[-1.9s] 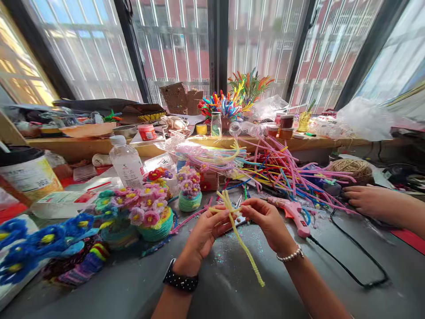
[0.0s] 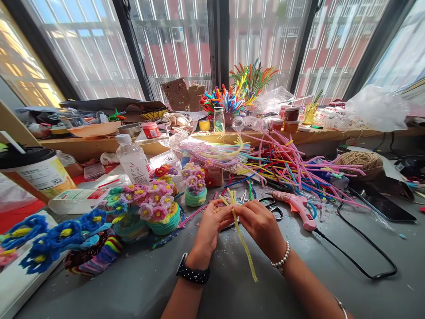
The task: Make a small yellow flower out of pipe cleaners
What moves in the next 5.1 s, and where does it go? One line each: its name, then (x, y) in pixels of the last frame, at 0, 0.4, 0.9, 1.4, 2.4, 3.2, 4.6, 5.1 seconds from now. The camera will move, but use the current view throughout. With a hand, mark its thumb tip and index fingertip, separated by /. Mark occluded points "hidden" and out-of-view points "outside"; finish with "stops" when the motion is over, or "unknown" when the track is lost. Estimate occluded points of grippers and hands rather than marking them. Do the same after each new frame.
right hand: (237, 214)/(232, 211) (239, 210)/(230, 205) (241, 206)/(239, 211) (242, 206)/(240, 212) (241, 213)/(236, 210) (241, 211)/(246, 219) (241, 214)/(242, 218) (241, 209)/(241, 215)

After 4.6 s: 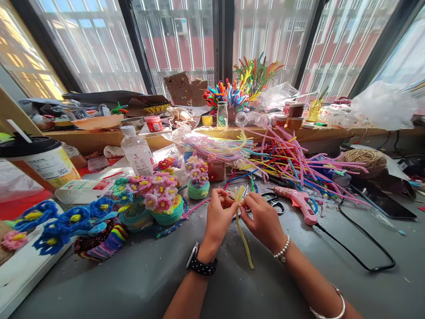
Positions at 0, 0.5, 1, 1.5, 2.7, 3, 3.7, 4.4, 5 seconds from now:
left hand: (239, 203)/(228, 195) (239, 199)/(226, 194) (239, 198)/(226, 195) (238, 201)/(226, 198) (246, 208)/(244, 211) (243, 203)/(240, 207) (247, 208)/(242, 210) (241, 200)/(241, 202) (239, 199)/(238, 200)
right hand: (243, 207)/(244, 212) (244, 202)/(243, 208) (242, 201)/(239, 205) (242, 206)/(238, 210) (248, 197)/(249, 204) (250, 196)/(250, 199) (247, 197)/(249, 204) (243, 196)/(242, 203) (241, 202)/(243, 210)

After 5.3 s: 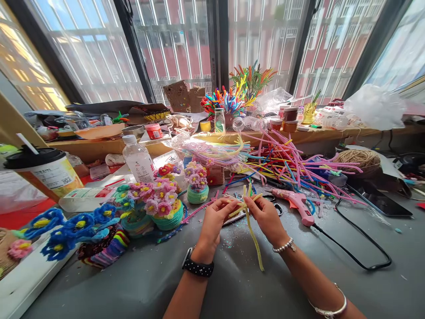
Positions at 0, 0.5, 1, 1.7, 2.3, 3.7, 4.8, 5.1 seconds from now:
yellow pipe cleaner flower: (245, 206) (240, 214) (239, 205) (243, 205) (242, 205) (238, 204) stops
left hand: (239, 203)/(236, 205) (239, 204)/(238, 205) (234, 201)/(232, 202) (239, 205)/(231, 196) (244, 208)/(241, 205) (237, 204)/(238, 205) (235, 202)/(229, 197) (235, 203)/(229, 198)
right hand: (245, 199)/(246, 209) (237, 210)/(241, 219) (240, 201)/(241, 211) (245, 199)/(245, 208) (245, 199)/(242, 206) (258, 191)/(251, 191) (247, 202)/(242, 200) (246, 206)/(240, 205)

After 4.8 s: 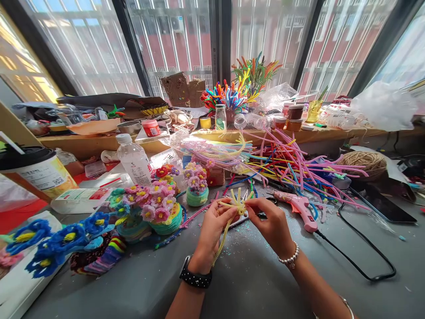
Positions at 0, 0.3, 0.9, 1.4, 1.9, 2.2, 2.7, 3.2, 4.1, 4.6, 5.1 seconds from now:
left hand: (237, 208)/(231, 201) (237, 209)/(230, 202) (237, 209)/(231, 202) (240, 212)/(231, 203) (239, 211)/(230, 203) (237, 209)/(229, 202) (239, 212)/(229, 203) (239, 212)/(230, 204) (239, 212)/(238, 211) (240, 216)/(242, 215) (242, 212)/(236, 210)
right hand: (249, 208)/(245, 206) (248, 212)/(242, 211) (246, 214)/(239, 210) (246, 210)/(245, 213) (247, 211)/(245, 215) (247, 214)/(240, 209) (248, 217)/(239, 213) (244, 219)/(240, 220) (247, 214)/(244, 217) (246, 216)/(246, 221) (250, 217)/(251, 221)

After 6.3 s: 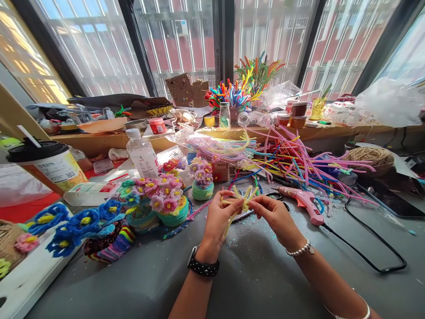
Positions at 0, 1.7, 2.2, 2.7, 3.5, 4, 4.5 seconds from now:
left hand: (243, 199)/(232, 195) (239, 196)/(240, 199) (238, 195)/(239, 200) (240, 197)/(239, 200) (248, 204)/(247, 206) (252, 208)/(252, 209) (243, 200)/(243, 200)

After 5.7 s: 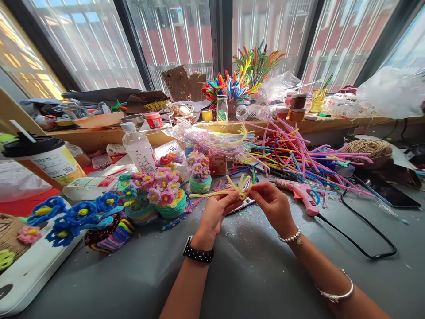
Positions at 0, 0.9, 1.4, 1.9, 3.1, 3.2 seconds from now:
right hand: (251, 193)/(251, 191) (252, 197)/(244, 190) (250, 200)/(241, 195) stops

